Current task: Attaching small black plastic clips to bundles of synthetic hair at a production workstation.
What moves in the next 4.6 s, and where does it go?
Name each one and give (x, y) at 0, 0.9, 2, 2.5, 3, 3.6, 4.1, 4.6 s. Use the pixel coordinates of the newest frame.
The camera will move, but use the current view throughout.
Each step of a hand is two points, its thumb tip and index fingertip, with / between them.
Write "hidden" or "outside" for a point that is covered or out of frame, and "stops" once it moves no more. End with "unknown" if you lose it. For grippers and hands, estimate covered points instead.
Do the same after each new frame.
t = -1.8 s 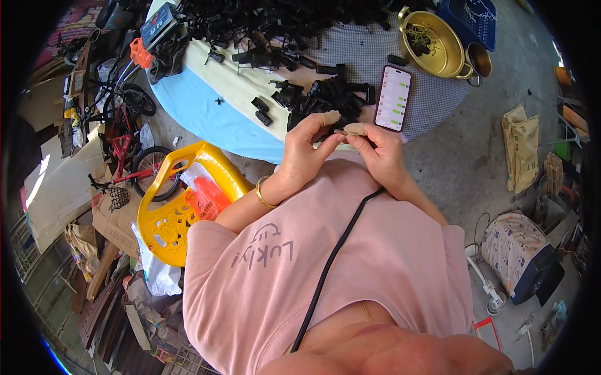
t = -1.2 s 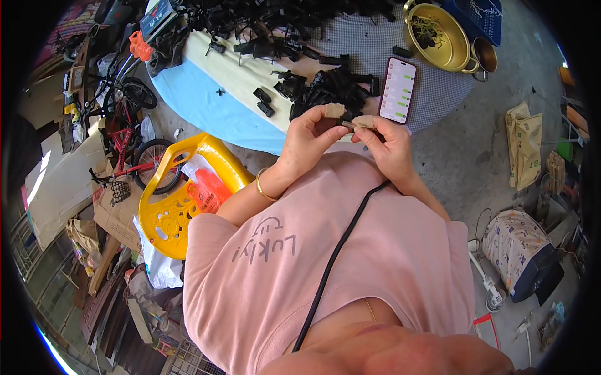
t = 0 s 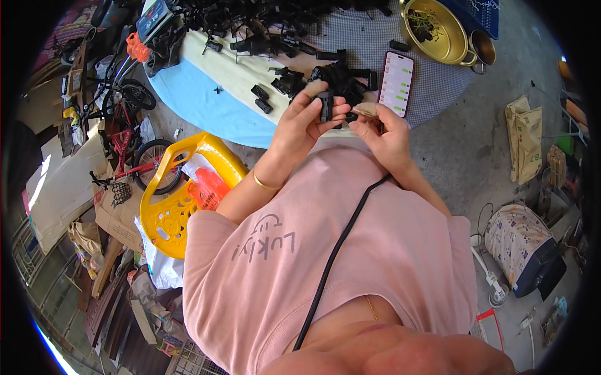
small metal trimming blade: (359, 112) (347, 125) (346, 120) (359, 123) (363, 111) (347, 121) (350, 117) (365, 116)
black plastic clip: (326, 106) (340, 125) hidden hidden hidden hidden hidden hidden
black plastic clip: hidden hidden (285, 70) (340, 115) (347, 114) (337, 118) (334, 105) (348, 124)
left hand: (318, 100)/(324, 86) (343, 130)/(340, 110) (279, 74)/(283, 62) (333, 108)/(341, 96) (351, 136)/(347, 95) (344, 125)/(339, 109) (337, 112)/(337, 95) (343, 127)/(350, 105)
right hand: (356, 124)/(357, 114) (354, 125)/(347, 128) (348, 128)/(345, 119) (353, 127)/(353, 123) (353, 116)/(356, 108) (355, 123)/(351, 129) (354, 120)/(352, 116) (354, 123)/(362, 115)

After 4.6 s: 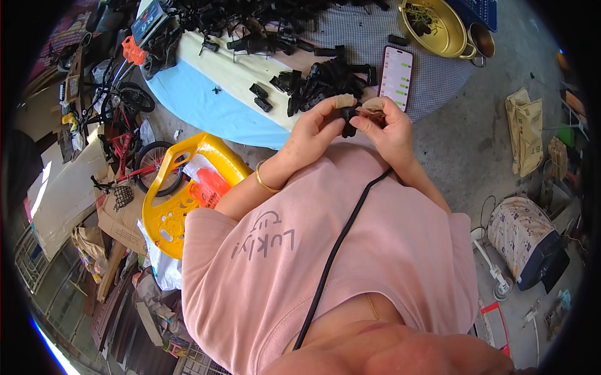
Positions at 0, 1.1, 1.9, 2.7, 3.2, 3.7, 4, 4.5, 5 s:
small metal trimming blade: (365, 112) (349, 123) (361, 102) (372, 87) (355, 108) (360, 103) (358, 102) (348, 114) (345, 115)
black plastic clip: hidden hidden hidden (343, 85) (338, 110) (347, 107) (342, 112) (339, 109) (342, 117)
left hand: (343, 124)/(349, 102) (345, 128)/(345, 105) (315, 90)/(317, 75) (341, 86)/(341, 95) (342, 113)/(345, 88) (353, 128)/(348, 87) (350, 128)/(348, 95) (345, 120)/(346, 96) (343, 121)/(343, 108)
right hand: (354, 119)/(362, 111) (358, 124)/(349, 128) (366, 105)/(357, 102) (368, 94)/(362, 83) (350, 117)/(347, 105) (349, 119)/(356, 98) (353, 113)/(355, 100) (359, 116)/(351, 115) (353, 119)/(345, 121)

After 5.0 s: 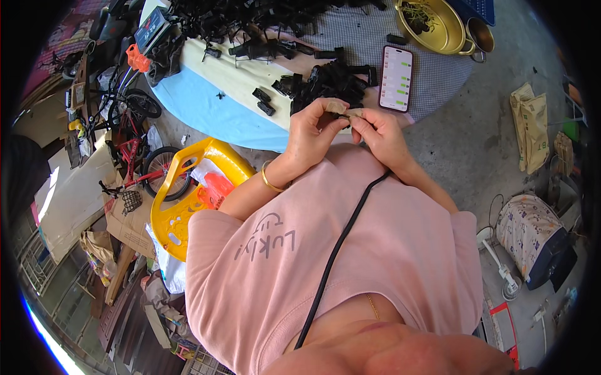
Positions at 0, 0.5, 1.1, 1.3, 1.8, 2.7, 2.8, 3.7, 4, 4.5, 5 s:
small metal trimming blade: (346, 116) (347, 118) hidden hidden hidden (375, 108) (372, 111) (349, 121) (350, 125) (359, 107) (354, 121)
black plastic clip: (342, 118) (340, 118) (338, 133) (336, 134) (340, 132) (358, 124) (354, 126) (343, 116) (342, 120) hidden hidden
left hand: (343, 122)/(343, 109) (344, 122)/(341, 104) (342, 136)/(355, 123) (337, 135)/(348, 127) (338, 133)/(345, 109) (336, 144)/(343, 109) (339, 142)/(351, 120) (343, 126)/(342, 110) (344, 129)/(340, 116) (334, 101)/(327, 82) (286, 48)/(294, 38)
right hand: (353, 120)/(346, 122) (356, 122)/(348, 121) (397, 101)/(409, 84) (391, 100)/(405, 81) (397, 95)/(414, 80) (366, 117)/(366, 107) (362, 118)/(362, 109) (359, 122)/(355, 121) (356, 126)/(352, 131) (365, 112)/(362, 101) (359, 128)/(358, 116)

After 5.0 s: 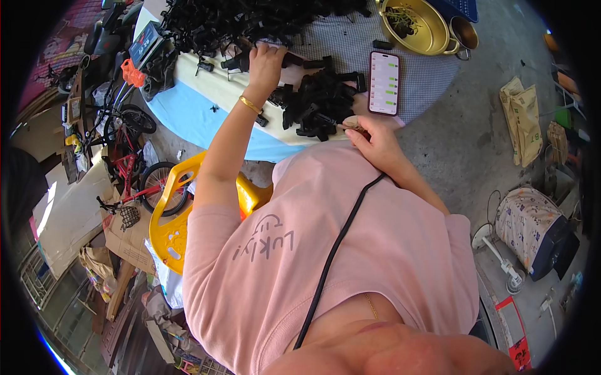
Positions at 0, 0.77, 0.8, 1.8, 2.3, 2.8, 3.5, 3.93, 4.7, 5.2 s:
small metal trimming blade: (345, 127) (352, 107) (352, 107) (345, 123) (357, 119) (352, 117) (341, 127) (351, 114) (357, 110) (340, 83)
black plastic clip: (270, 45) (340, 119) (340, 119) (335, 122) (340, 121) (339, 124) (332, 125) (322, 107) hidden hidden
black plastic clip: hidden hidden hidden hidden hidden hidden hidden hidden (277, 70) (331, 103)
black plastic clip with thin stem: hidden hidden hidden hidden hidden hidden hidden hidden (291, 65) (314, 55)
left hand: (277, 59)/(284, 49) (344, 126)/(342, 111) (344, 126)/(342, 111) (342, 125)/(340, 114) (332, 114)/(340, 102) (345, 138)/(345, 113) (341, 131)/(336, 117) (329, 115)/(324, 94) (288, 80)/(275, 59) (323, 116)/(323, 92)
right hand: (350, 133)/(349, 122) (347, 114)/(352, 103) (348, 114)/(352, 104) (348, 123)/(345, 133) (349, 128)/(352, 119) (348, 125)/(347, 125) (346, 129)/(340, 136) (353, 119)/(347, 118) (350, 121)/(348, 110) (338, 89)/(334, 87)

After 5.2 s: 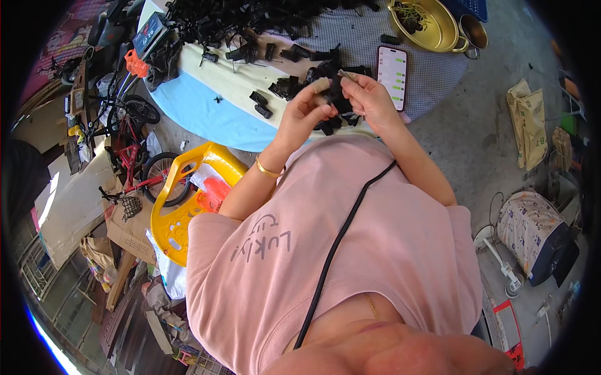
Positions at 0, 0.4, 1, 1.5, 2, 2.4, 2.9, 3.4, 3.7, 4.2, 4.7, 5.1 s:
small metal trimming blade: (346, 76) (341, 96) (335, 106) (336, 111) (353, 108) (354, 102) (344, 112) (339, 118) (339, 117) (343, 122) (359, 104) (357, 105)
black plastic clip: (336, 96) (334, 109) (333, 101) (327, 110) (322, 98) (341, 117) (334, 111) (328, 115) (329, 116) hidden hidden hidden
black plastic clip with thin stem: (325, 54) (325, 54) (325, 54) (325, 54) (325, 54) (325, 54) (325, 54) (325, 54) (325, 54) (322, 47) (349, 98) (346, 101)
left hand: (328, 109)/(329, 85) (335, 118)/(331, 99) (330, 114)/(330, 99) (331, 115)/(327, 103) (315, 92)/(324, 80) (336, 125)/(347, 102) (340, 121)/(339, 98) (338, 122)/(337, 108) (334, 123)/(334, 101) (317, 52)/(322, 43) (334, 94)/(341, 88) (344, 120)/(344, 94)
right hand: (344, 82)/(339, 80) (336, 104)/(336, 95) (343, 109)/(339, 112) (341, 112)/(338, 117) (348, 114)/(349, 104) (343, 119)/(349, 106) (350, 112)/(345, 117) (343, 119)/(339, 126) (343, 118)/(339, 124) (346, 127)/(344, 123) (354, 113)/(355, 98) (350, 113)/(354, 109)

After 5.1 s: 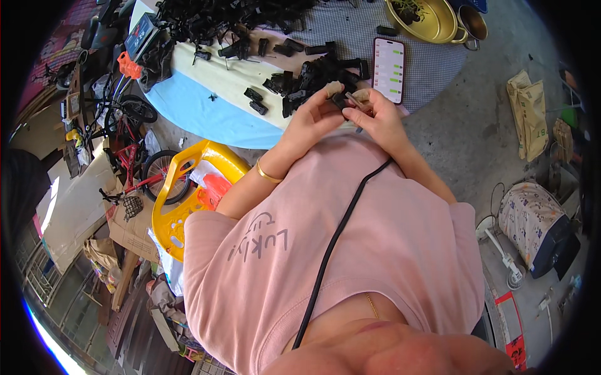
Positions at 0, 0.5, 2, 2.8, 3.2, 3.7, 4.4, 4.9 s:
small metal trimming blade: (354, 100) (345, 108) hidden (337, 115) (353, 91) (338, 103) (320, 93) (316, 98)
black plastic clip with thin stem: (339, 100) (331, 105) (334, 124) (325, 115) hidden hidden hidden hidden
black plastic clip: hidden hidden hidden hidden hidden (274, 18) (309, 96) (295, 104)
left hand: (340, 116)/(340, 89) (340, 115)/(341, 94) (340, 130)/(339, 123) (336, 120)/(331, 108) (320, 97)/(314, 85) (289, 23)/(270, 18) (325, 117)/(320, 82) (306, 117)/(292, 88)
right hand: (346, 108)/(350, 104) (350, 111)/(343, 111) (348, 117)/(341, 111) (343, 117)/(344, 124) (357, 99)/(355, 95) (341, 110)/(342, 103) (314, 100)/(314, 94) (309, 107)/(312, 101)

